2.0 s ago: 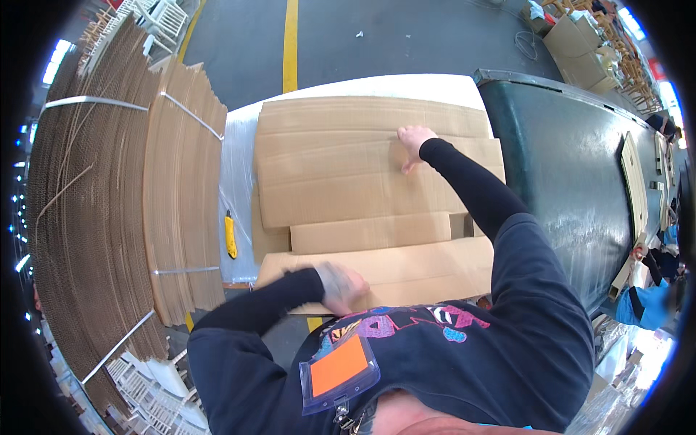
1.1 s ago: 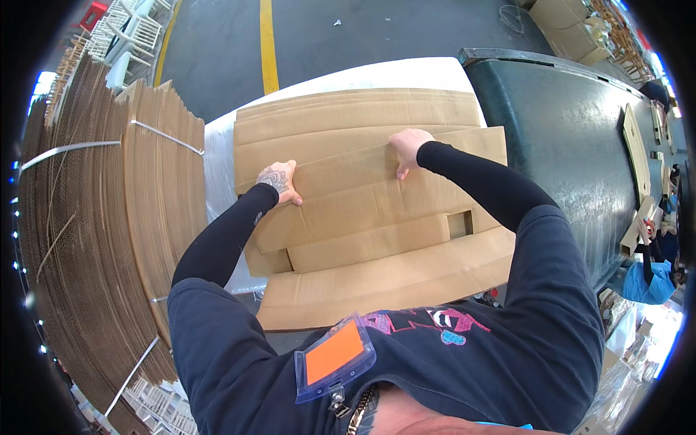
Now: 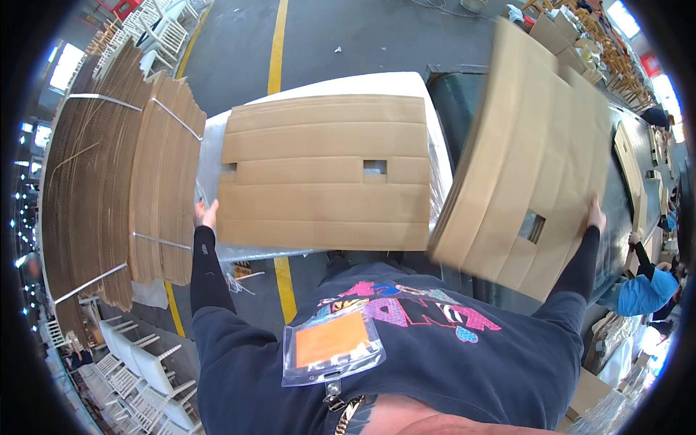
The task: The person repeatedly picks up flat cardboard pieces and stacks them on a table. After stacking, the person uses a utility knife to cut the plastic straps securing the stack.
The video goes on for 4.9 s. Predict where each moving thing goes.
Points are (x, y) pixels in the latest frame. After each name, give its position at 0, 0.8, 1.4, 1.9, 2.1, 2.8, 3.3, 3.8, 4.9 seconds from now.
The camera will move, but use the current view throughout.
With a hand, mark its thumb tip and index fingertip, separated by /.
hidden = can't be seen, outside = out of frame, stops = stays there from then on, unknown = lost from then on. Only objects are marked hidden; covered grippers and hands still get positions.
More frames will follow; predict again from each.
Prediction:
bunch of creased cardboard sheets with square hole: (524, 169) (606, 228) stops
bunch of creased cardboard sheets with square hole: (324, 172) (338, 174) (328, 169) (328, 170) (332, 174) (324, 156) (335, 177) (348, 178) (340, 177)
left hand: (226, 193)/(206, 194) (244, 190)/(226, 200) (243, 193)/(229, 203) (232, 191)/(221, 204) (236, 198)/(227, 213) (234, 196)/(222, 187) (243, 212)/(224, 209) (295, 232)/(304, 212) (290, 232)/(296, 229)
right hand: (601, 184)/(601, 204) (429, 212)/(439, 213) (438, 201)/(443, 212) (447, 202)/(459, 211) (448, 200)/(458, 211) (440, 181)/(451, 169) (428, 207)/(443, 211) (434, 206)/(457, 204) (409, 227)/(404, 226)

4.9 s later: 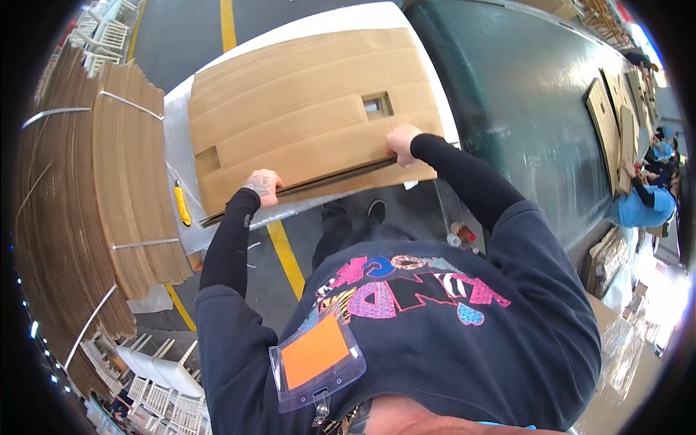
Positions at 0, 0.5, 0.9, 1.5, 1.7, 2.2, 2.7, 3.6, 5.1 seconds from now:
bunch of creased cardboard sheets with square hole: (315, 122) (311, 146) (294, 140) (278, 144) (272, 137) (268, 133) (282, 140) (314, 136) (317, 112)
left hand: (274, 198)/(280, 192) (301, 233)/(302, 225) (302, 234)/(303, 226) (316, 242)/(313, 237) (310, 230)/(307, 227) (302, 235)/(303, 228) (315, 245)/(314, 241) (272, 128)/(264, 105) (272, 138)/(267, 111)
right hand: (405, 160)/(398, 160) (330, 181)/(330, 161) (276, 164)/(265, 142) (267, 145)/(263, 121) (275, 157)/(265, 132) (276, 153)/(264, 132) (310, 118)/(304, 84) (287, 160)/(292, 155) (280, 142)/(285, 131)

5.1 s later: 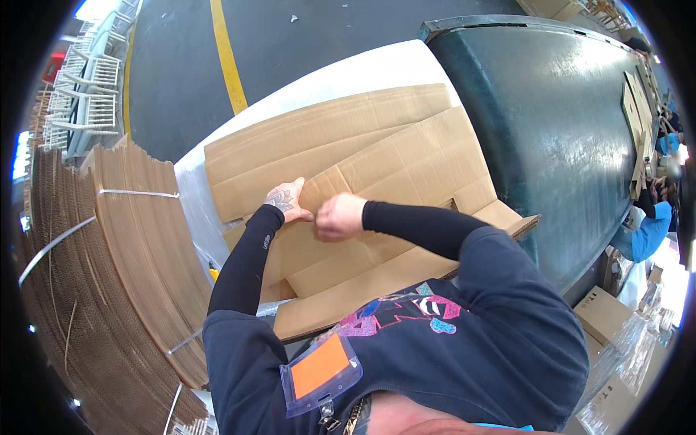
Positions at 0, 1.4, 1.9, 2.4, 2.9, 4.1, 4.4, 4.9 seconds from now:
bunch of creased cardboard sheets with square hole: (375, 228) (424, 154) (588, 168) (618, 187) stops
creased cardboard sheet with square hole: (310, 133) (310, 133) (324, 185) (344, 176) (343, 167) (352, 171) (317, 110) (332, 163)
left hand: (312, 218)/(301, 183) (226, 207)/(178, 195) (282, 287)/(268, 304) (254, 260)/(234, 268) (256, 258)/(238, 263) (238, 257)/(235, 252) (217, 280)/(206, 273) (235, 290)/(229, 281)
right hand: (325, 229)/(328, 216) (531, 118)/(535, 114) (586, 175)/(582, 187) (462, 222)/(475, 210) (465, 212)/(485, 199) (488, 189)/(484, 182) (510, 174)/(512, 161) (481, 177)/(474, 168)

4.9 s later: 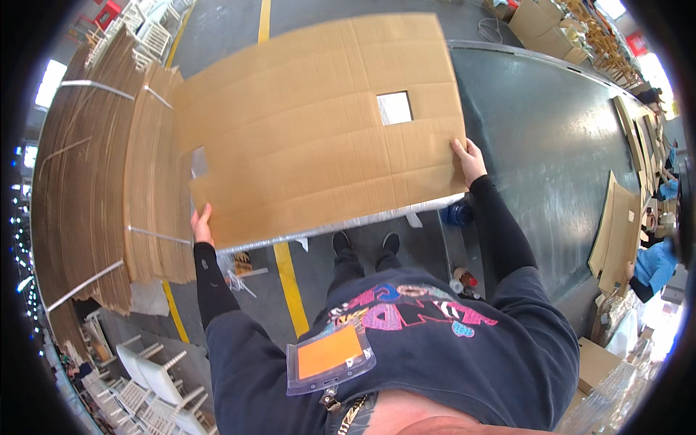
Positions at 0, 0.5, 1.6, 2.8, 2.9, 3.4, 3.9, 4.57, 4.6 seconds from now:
creased cardboard sheet with square hole: (326, 128) (350, 171) (347, 177) (338, 183) (339, 184) (342, 192) (335, 188) (345, 201) (344, 201)
left hand: (210, 201)/(208, 198) (320, 257)/(301, 224) (314, 246)/(319, 225) (329, 243)/(335, 245) (332, 248)/(340, 247) (327, 256)/(330, 254) (321, 249)/(326, 251) (332, 268)/(334, 266) (332, 266)/(333, 266)
right hand: (448, 140)/(445, 139) (448, 171)/(452, 179) (408, 226)/(401, 210) (372, 239)/(379, 223) (318, 204)/(331, 187) (296, 187)/(293, 161) (293, 184)/(283, 160) (283, 171)/(279, 145) (283, 170)/(279, 145)

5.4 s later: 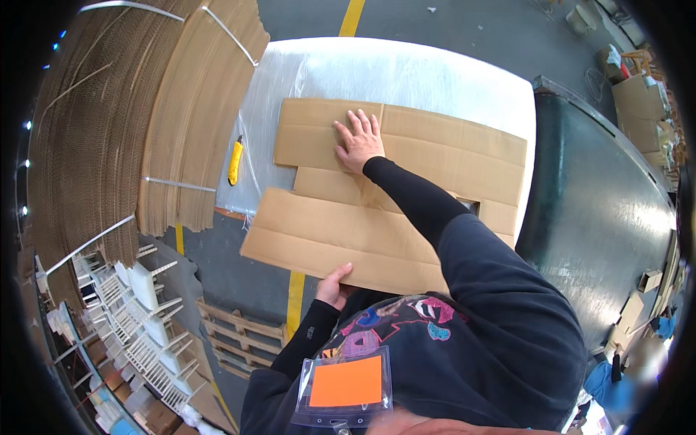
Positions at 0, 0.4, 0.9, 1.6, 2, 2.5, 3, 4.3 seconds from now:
creased cardboard sheet with square hole: (389, 194) (398, 190) (397, 182) (397, 173) (398, 180) (397, 185) (404, 182) (605, 228)
left hand: (349, 266)/(352, 260) (366, 268)/(355, 273) (426, 120)/(409, 104) (418, 126)/(401, 112) (418, 135)/(412, 125) (396, 138)/(401, 110) (364, 133)/(365, 107) (315, 269)/(298, 265)
right hand: (339, 147)/(341, 119) (404, 123)/(406, 94) (362, 167)/(350, 150) (374, 167)/(355, 153) (381, 158)/(361, 152) (415, 140)/(420, 120) (448, 150)/(450, 125) (609, 289)/(603, 291)

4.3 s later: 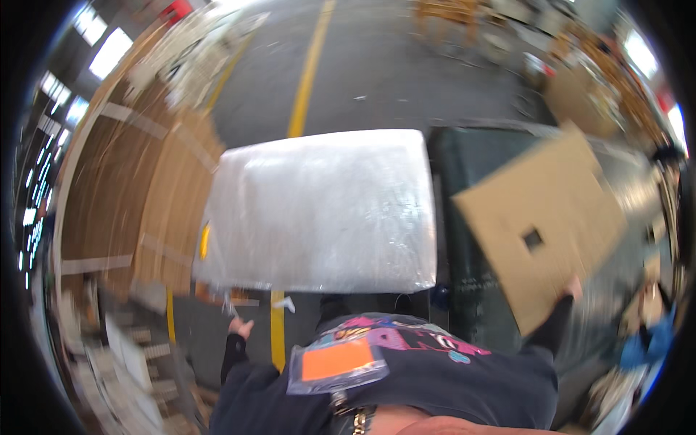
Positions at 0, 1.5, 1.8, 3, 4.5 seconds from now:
strapped bundle of flat cardboard: (107, 185) (97, 167) (96, 188) (149, 221) (288, 229)
left hand: (256, 311)/(244, 311) (88, 247)/(91, 251) (86, 260)/(94, 256) (131, 301)/(151, 317) (354, 321)/(369, 328)
right hand: (574, 269)/(569, 276) (133, 120)/(141, 106) (121, 115)/(134, 100) (223, 62)/(222, 67) (380, 105)/(380, 113)

